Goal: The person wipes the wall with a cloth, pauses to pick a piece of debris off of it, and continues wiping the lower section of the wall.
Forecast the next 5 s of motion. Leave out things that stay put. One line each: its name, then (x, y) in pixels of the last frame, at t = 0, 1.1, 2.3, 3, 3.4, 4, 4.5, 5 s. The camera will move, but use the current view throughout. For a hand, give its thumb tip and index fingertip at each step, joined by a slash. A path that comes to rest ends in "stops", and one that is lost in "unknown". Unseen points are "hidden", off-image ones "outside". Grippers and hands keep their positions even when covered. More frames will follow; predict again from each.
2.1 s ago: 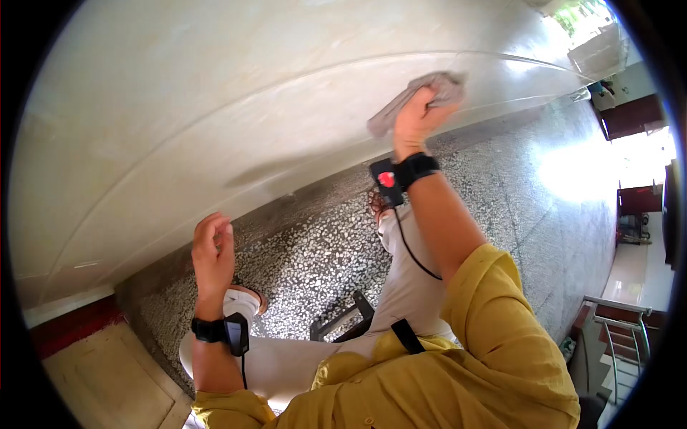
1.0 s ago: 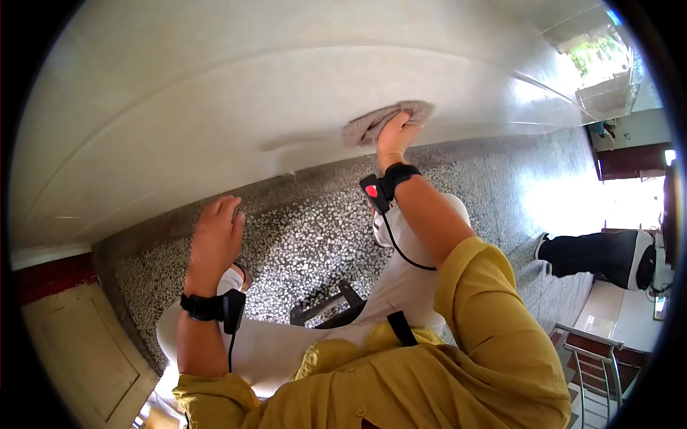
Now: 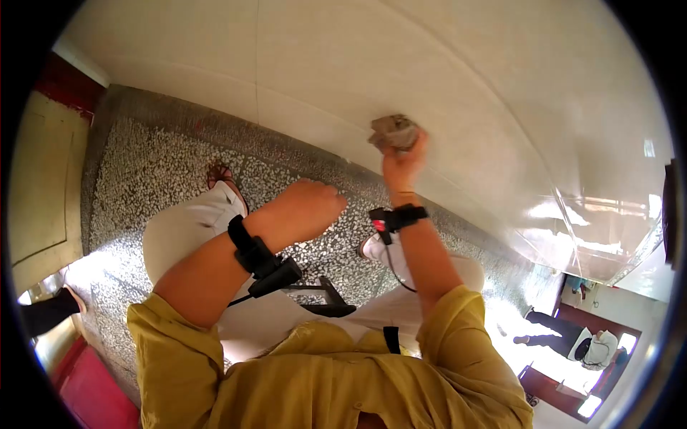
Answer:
gray-brown cloth: (394, 132) (340, 138) (318, 115) (266, 13) (283, 104) (396, 91) (249, 38) (348, 132)
left hand: (332, 213)/(329, 209) (314, 202)/(315, 200) (305, 203)/(305, 201) (293, 212)/(294, 210) (283, 205)/(283, 205) (293, 212)/(295, 210) (279, 203)/(277, 200) (278, 200)/(278, 199)
right hand: (388, 141)/(407, 126) (354, 146)/(353, 131) (319, 127)/(301, 113) (276, 48)/(244, 21) (292, 125)/(278, 114) (416, 118)/(397, 100) (277, 66)/(238, 49) (354, 150)/(344, 141)

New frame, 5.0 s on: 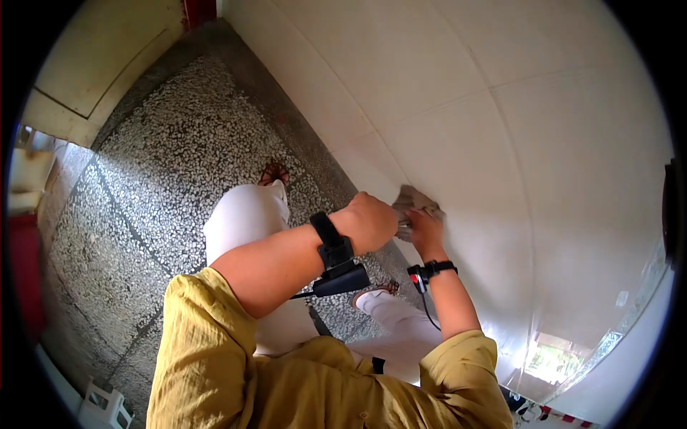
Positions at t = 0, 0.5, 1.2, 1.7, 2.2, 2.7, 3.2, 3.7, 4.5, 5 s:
gray-brown cloth: (416, 206) (447, 269) (407, 217) (422, 237) (441, 271) (395, 179) (467, 281) (395, 163) (429, 265) (404, 222)
left hand: (374, 234)/(371, 233) (369, 267)/(367, 265) (367, 264)/(366, 263) (368, 264)/(367, 262) (373, 263)/(373, 261) (358, 265)/(355, 265) (361, 273)/(359, 275) (346, 296)/(356, 284) (353, 281)/(352, 282) (353, 271)/(351, 272)
right hand: (414, 222)/(410, 211) (454, 281)/(452, 270) (413, 212)/(405, 210) (425, 237)/(425, 234) (454, 271)/(445, 262) (411, 178)/(401, 176) (480, 283)/(470, 277) (417, 172)/(404, 162) (426, 257)/(432, 255) (422, 221)/(410, 214)

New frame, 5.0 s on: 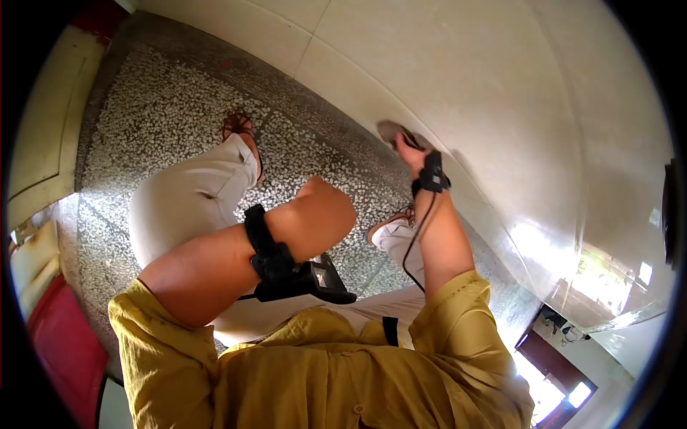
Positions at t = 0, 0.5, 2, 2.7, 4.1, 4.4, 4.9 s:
gray-brown cloth: (403, 135) (410, 162) (381, 218) (328, 152) (423, 221) (420, 226) (435, 205)
small white piece of debris: hidden hidden hidden hidden (410, 176) (407, 176) (397, 159)
left hand: (320, 225)/(317, 227) (323, 200)/(318, 199) (349, 236)/(342, 226) (323, 237)/(321, 237) (403, 207)/(411, 200) (415, 221)/(412, 210) (406, 199)/(413, 173)
right hand: (424, 130)/(407, 124) (435, 159)/(406, 141) (384, 209)/(372, 205) (331, 156)/(325, 153) (411, 247)/(418, 211) (438, 210)/(411, 196) (456, 212)/(436, 200)

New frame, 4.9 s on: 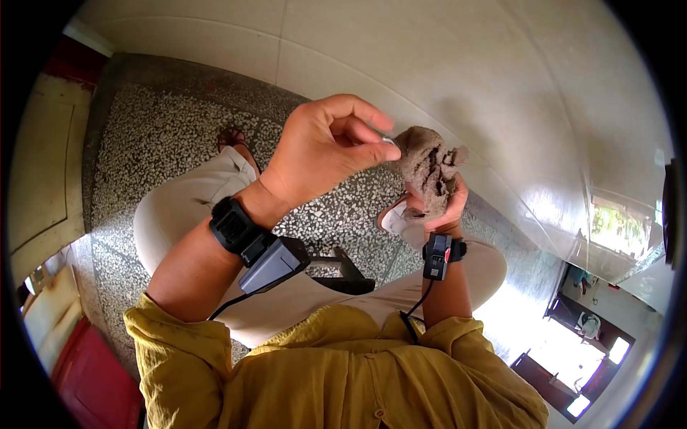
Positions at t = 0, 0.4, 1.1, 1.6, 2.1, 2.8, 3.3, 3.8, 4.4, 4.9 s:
gray-brown cloth: (428, 167) (424, 164) (422, 166) (399, 177) (422, 189) (420, 190) (414, 187) (441, 182) (462, 160) (453, 154)
left hand: (386, 151)/(388, 127) (370, 112)/(382, 104) (362, 106)/(377, 112) (335, 108)/(332, 97) (131, 233)/(125, 216) (194, 99)/(194, 80) (361, 147)/(359, 140) (349, 184)/(350, 173) (345, 193)/(346, 180) (348, 191)/(348, 178)
right hand: (451, 169)/(427, 161) (443, 166)/(421, 158) (445, 167)/(424, 159) (420, 168)/(404, 164) (437, 188)/(431, 181) (435, 189)/(426, 180) (396, 213)/(412, 186) (449, 187)/(445, 182) (474, 158)/(470, 151) (469, 155)/(465, 150)

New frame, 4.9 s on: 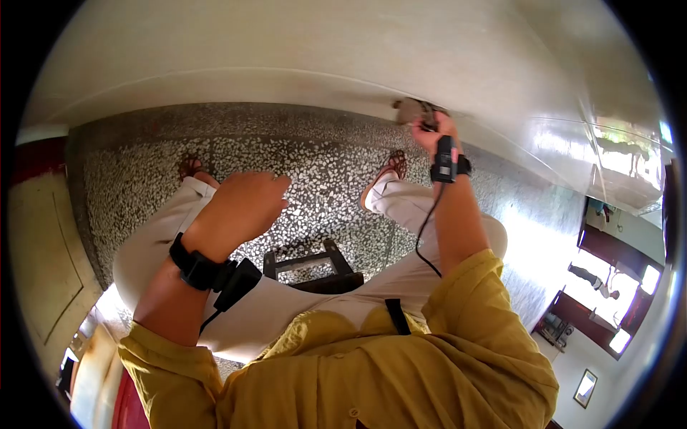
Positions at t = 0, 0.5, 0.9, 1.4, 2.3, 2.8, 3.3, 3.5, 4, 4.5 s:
gray-brown cloth: (418, 113) (427, 112) (363, 109) (364, 108) (360, 112) (412, 112) (278, 93) (259, 92) (418, 109) (275, 73)
left hand: (280, 205)/(278, 191) (260, 214)/(259, 199) (265, 211)/(264, 198) (266, 204)/(264, 190) (269, 209)/(276, 192) (263, 216)/(267, 204) (238, 233)/(240, 227) (230, 235)/(234, 231) (251, 235)/(252, 230) (251, 228)/(253, 226)
right hand: (436, 109)/(430, 105) (442, 115)/(433, 103) (375, 102)/(367, 92) (353, 111)/(356, 106) (373, 102)/(369, 99) (423, 109)/(418, 99) (291, 84)/(282, 80) (273, 84)/(261, 79) (392, 114)/(395, 111) (290, 74)/(283, 67)

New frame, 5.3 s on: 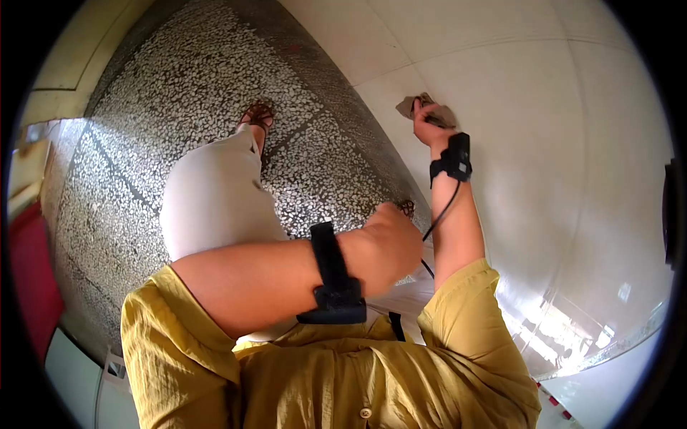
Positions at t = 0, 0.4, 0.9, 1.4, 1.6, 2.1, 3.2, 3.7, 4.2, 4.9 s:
gray-brown cloth: (426, 109) (409, 147) (372, 95) (415, 168) (414, 153) (397, 128) (423, 180) (382, 127) (412, 164) (387, 115)
left hand: (375, 261)/(381, 253) (328, 223)/(328, 218) (330, 208)/(329, 199) (341, 212)/(340, 201) (343, 197)/(341, 190) (337, 171)/(339, 164) (342, 196)/(348, 178) (349, 194)/(355, 177) (353, 198)/(360, 179) (350, 189)/(354, 171)
right hand: (442, 118)/(430, 106) (434, 148)/(426, 136) (389, 108)/(378, 102) (425, 151)/(413, 146) (426, 153)/(413, 149) (413, 126)/(400, 120) (428, 159)/(417, 154) (397, 150)/(396, 137) (424, 166)/(422, 159) (397, 115)/(390, 107)

